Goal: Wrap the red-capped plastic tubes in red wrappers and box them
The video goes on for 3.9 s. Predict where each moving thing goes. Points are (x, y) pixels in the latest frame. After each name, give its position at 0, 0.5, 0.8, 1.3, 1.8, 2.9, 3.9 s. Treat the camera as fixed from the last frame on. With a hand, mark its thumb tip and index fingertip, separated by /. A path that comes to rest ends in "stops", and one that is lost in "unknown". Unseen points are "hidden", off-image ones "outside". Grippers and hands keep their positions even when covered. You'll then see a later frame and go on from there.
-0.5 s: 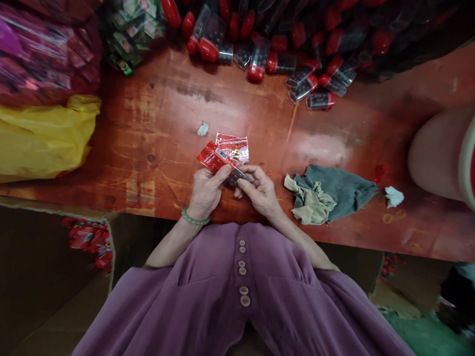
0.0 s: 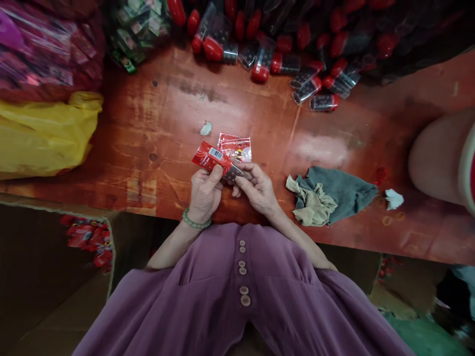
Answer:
red wrapper sleeve with barcode: (211, 158) (203, 165) (208, 172) (213, 167) (206, 173) (217, 171) (68, 251)
red-capped clear plastic tube: (228, 171) (224, 176) (222, 180) (228, 178) (222, 182) (223, 174) (68, 251)
left hand: (224, 165)/(229, 165) (223, 168)/(226, 164) (234, 178)/(235, 172) (229, 177)/(227, 178) (217, 174)/(224, 171) (236, 177)/(233, 186) (92, 246)/(67, 252)
right hand: (236, 178)/(234, 168) (229, 185)/(227, 171) (230, 189)/(229, 180) (233, 186)/(235, 176) (230, 191)/(228, 178) (233, 187)/(233, 171) (242, 173)/(239, 157)

